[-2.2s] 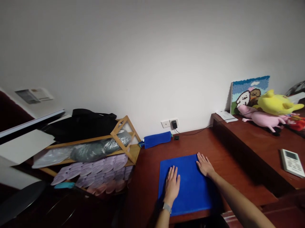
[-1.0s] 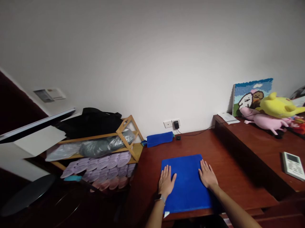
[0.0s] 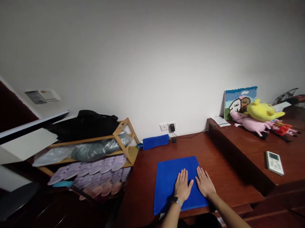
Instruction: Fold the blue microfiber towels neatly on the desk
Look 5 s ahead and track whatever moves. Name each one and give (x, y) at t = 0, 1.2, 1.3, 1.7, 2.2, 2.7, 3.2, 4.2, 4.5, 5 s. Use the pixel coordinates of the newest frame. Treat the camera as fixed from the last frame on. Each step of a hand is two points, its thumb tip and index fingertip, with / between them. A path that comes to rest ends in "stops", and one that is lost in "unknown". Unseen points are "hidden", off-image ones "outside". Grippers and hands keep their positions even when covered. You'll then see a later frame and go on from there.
left hand: (191, 181)/(187, 171) (200, 193)/(197, 181) (194, 195)/(191, 182) (165, 203)/(161, 190) (167, 200)/(162, 188) (202, 197)/(198, 184) (165, 199)/(160, 188) (198, 181)/(195, 171) (181, 181)/(176, 172) (165, 183)/(160, 174)
right hand: (196, 178)/(197, 169) (199, 188)/(199, 177) (199, 187)/(199, 177) (200, 188)/(200, 177) (201, 195)/(201, 183) (202, 194)/(200, 183) (202, 194)/(202, 183) (197, 178)/(196, 169) (197, 177)/(197, 168) (194, 171)/(195, 163)

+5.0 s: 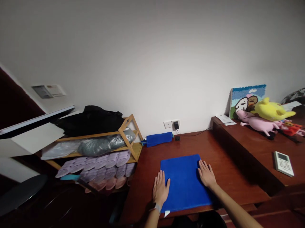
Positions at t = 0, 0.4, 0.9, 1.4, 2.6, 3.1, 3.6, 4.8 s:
left hand: (169, 179)/(164, 170) (169, 180)/(163, 171) (194, 165)/(191, 157) (170, 165)/(166, 158) (192, 167)/(189, 159) (168, 166)/(164, 159) (169, 165)/(164, 159) unknown
right hand: (198, 168)/(199, 161) (196, 162)/(197, 155) (196, 162)/(197, 155) (195, 161)/(197, 155) (196, 162)/(197, 156) (195, 162)/(197, 155) (196, 167)/(197, 159) (195, 162)/(197, 155)

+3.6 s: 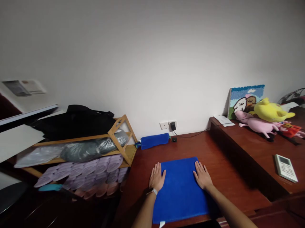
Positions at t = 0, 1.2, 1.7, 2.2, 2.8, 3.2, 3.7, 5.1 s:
right hand: (194, 171)/(195, 163) (193, 166)/(195, 159) (193, 164)/(195, 157) (194, 165)/(195, 158) (194, 166)/(195, 159) (194, 170)/(195, 162) (195, 170)/(195, 162) (200, 186)/(200, 175)

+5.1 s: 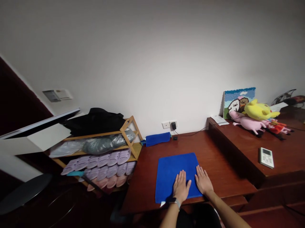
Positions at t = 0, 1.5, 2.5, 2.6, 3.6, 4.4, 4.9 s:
left hand: (189, 181)/(185, 171) (175, 188)/(171, 178) (166, 187)/(163, 176) (173, 183)/(170, 173) (166, 179)/(162, 169) (183, 165)/(180, 158) (170, 163)/(166, 158)
right hand: (196, 175)/(197, 167) (198, 185)/(199, 175) (194, 173)/(195, 165) (194, 173)/(195, 165) (193, 164)/(193, 158) (191, 159)/(192, 153) (191, 159)/(192, 153)

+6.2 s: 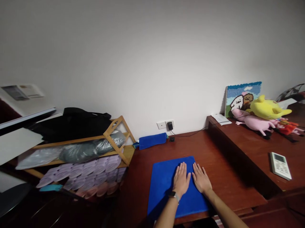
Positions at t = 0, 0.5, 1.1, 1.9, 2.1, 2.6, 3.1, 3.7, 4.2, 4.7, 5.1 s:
blue microfiber towel: (176, 186) (176, 188) (176, 189) (176, 187) (176, 186) (175, 187) (174, 188) (176, 192) (176, 196) (176, 196) (174, 184)
left hand: (187, 174)/(185, 164) (163, 181)/(158, 172) (162, 182)/(157, 172) (188, 166)/(185, 158) (181, 166)/(177, 159) (159, 171)/(155, 165) (194, 192)/(191, 179) (154, 211)/(154, 197) unknown
right hand: (193, 174)/(193, 165) (193, 174)/(193, 165) (189, 165)/(190, 157) (189, 165)/(190, 158) (189, 164)/(191, 157) (190, 166)/(192, 159) (195, 188)/(195, 177) (196, 190)/(196, 179) unknown

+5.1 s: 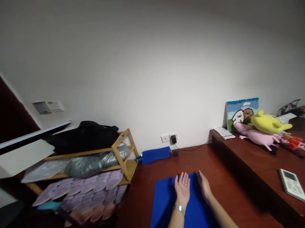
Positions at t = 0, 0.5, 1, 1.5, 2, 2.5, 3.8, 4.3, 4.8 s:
left hand: (178, 174)/(184, 169) (193, 172)/(196, 170) (174, 184)/(170, 177) (163, 188)/(159, 179) (163, 186)/(160, 178) (195, 184)/(192, 176) (189, 196)/(185, 183) (178, 205)/(173, 193) (168, 209)/(162, 197)
right hand: (202, 172)/(196, 169) (196, 182)/(194, 172) (195, 179)/(195, 171) (195, 180)/(195, 172) (195, 183)/(196, 174) (197, 183)/(196, 175) (200, 196)/(201, 185) (200, 196)/(201, 186) (204, 207)/(204, 194)

